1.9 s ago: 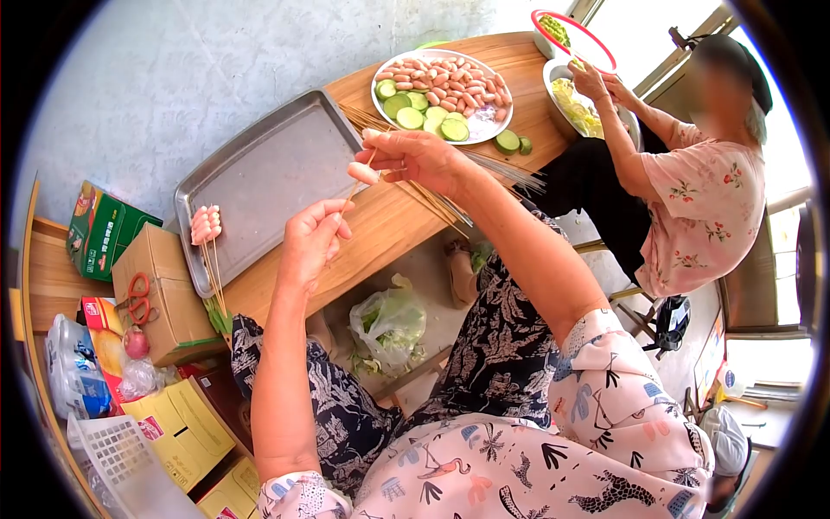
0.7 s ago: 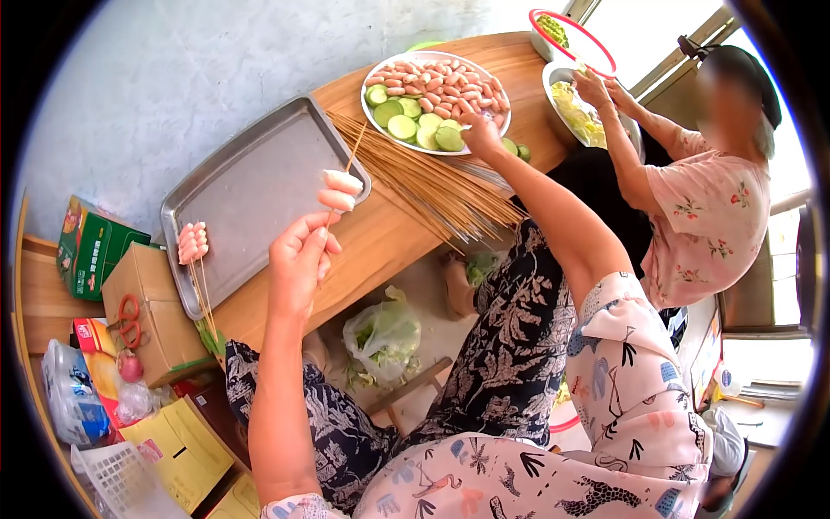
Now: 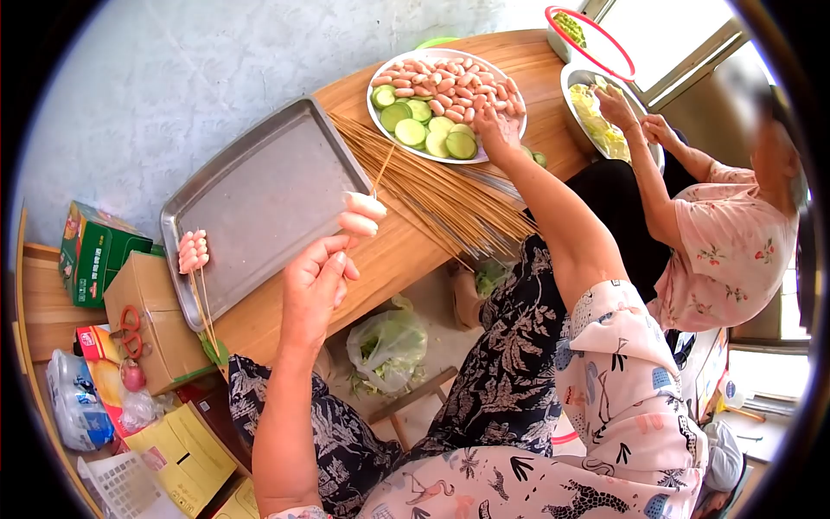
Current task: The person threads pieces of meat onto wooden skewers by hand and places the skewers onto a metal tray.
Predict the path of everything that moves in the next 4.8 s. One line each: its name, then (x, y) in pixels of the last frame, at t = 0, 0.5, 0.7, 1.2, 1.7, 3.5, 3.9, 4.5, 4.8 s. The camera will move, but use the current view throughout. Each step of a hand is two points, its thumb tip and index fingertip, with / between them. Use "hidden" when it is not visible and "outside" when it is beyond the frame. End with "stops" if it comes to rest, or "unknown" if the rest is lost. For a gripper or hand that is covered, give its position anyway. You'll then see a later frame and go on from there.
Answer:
wooden skewer with sausage: (357, 230) (345, 232) (342, 231) (334, 239) (340, 242) (330, 243) stops
small pink sausage: (366, 206) (355, 204) (349, 206) (342, 214) (349, 216) (337, 218) (337, 219) (339, 217) (334, 221)
small pink sausage: hidden hidden (443, 116) (388, 151) (375, 145) (355, 163) (352, 169) (359, 152) (366, 146)
small pink sausage: hidden hidden (463, 133) (420, 186) (405, 185) (398, 202) (397, 206) (395, 196) (400, 190)
left hand: (343, 255)/(353, 242) (333, 255)/(346, 243) (331, 257)/(344, 243) (323, 267)/(336, 253) (328, 267)/(341, 254) (320, 267)/(331, 254) (319, 267)/(330, 254) (320, 268)/(333, 253) (313, 273)/(327, 259)
right hand: (483, 126)/(478, 124) (482, 108)/(483, 114) (454, 108)/(451, 120) (405, 149)/(384, 154) (395, 138)/(372, 147) (366, 165)/(349, 165) (358, 170)/(344, 174) (372, 151)/(356, 156) (381, 143)/(363, 150)

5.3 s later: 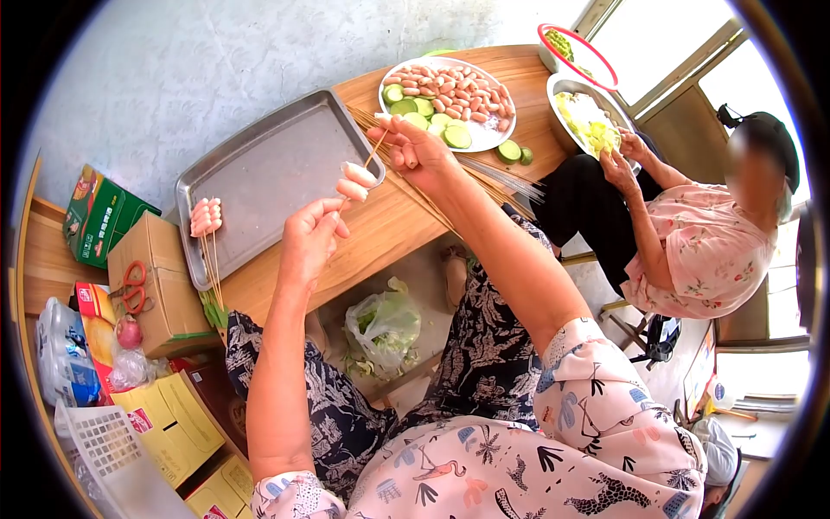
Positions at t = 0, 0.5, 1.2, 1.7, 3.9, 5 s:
wooden skewer with sausage: (349, 195) (346, 193) (341, 190) (341, 188) hidden (337, 183)
small pink sausage: (359, 175) (354, 173) (347, 169) (348, 167) hidden (340, 162)
small pink sausage: (383, 122) (373, 130) (351, 154) (354, 153) hidden (345, 147)
small pink sausage: (410, 154) (403, 163) (385, 189) (391, 149) (374, 138) (350, 134)
right hand: (396, 117)/(381, 122) (383, 128)/(371, 133) (360, 152)/(350, 163) (399, 136)/(398, 142) (392, 129)/(378, 126) (346, 158)/(331, 161)

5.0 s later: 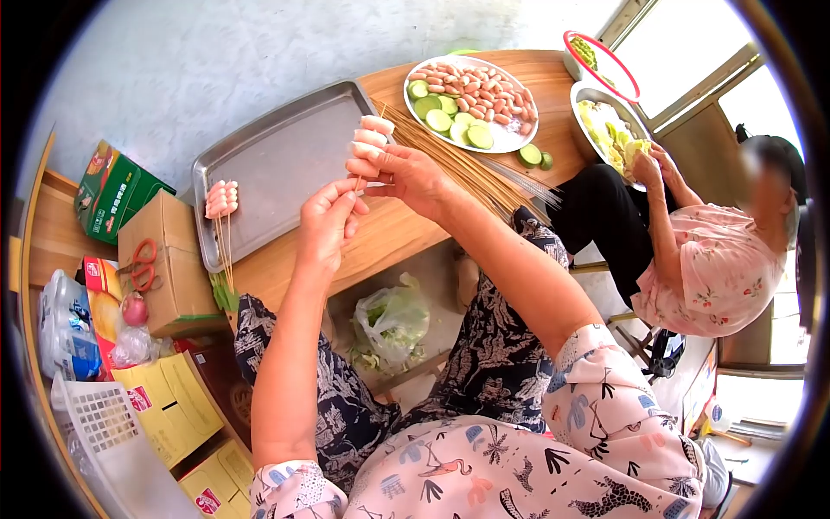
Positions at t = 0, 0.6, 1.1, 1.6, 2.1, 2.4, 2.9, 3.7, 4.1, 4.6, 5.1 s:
wooden skewer with sausage: (361, 173) (369, 172) (364, 170) (369, 159) (371, 155) (359, 154) (349, 157) (268, 169) (240, 199) stops
small pink sausage: (366, 152) (375, 154) (365, 150) (371, 148) (370, 144) (362, 141) (352, 138) (268, 174) (237, 190) stops
small pink sausage: (371, 138) (377, 138) (371, 137) (374, 136) (376, 132) (363, 129) (353, 125) (267, 165) (235, 184) stops
small pink sausage: (377, 125) (386, 126) (377, 124) (379, 123) (381, 120) (365, 116) (355, 112) (262, 150) (234, 179) (239, 175) (239, 175)
left hand: (352, 193)/(361, 184) (362, 194)/(372, 186) (358, 193)/(369, 183) (363, 189)/(373, 178) (364, 189)/(374, 179) (355, 187)/(365, 175) (345, 183)/(354, 172) (240, 187)/(217, 177) (270, 175)/(264, 158) (297, 192)/(304, 171) (573, 464)/(609, 430)
right hand: (372, 149)/(356, 151) (387, 133)/(376, 127) (367, 140)/(358, 137) (362, 145)/(355, 149) (366, 141)/(360, 141) (351, 149)/(345, 147) (353, 147)/(343, 151) (292, 229)/(292, 232) (249, 244)/(251, 248) (294, 228)/(294, 230) (388, 240)/(390, 240)

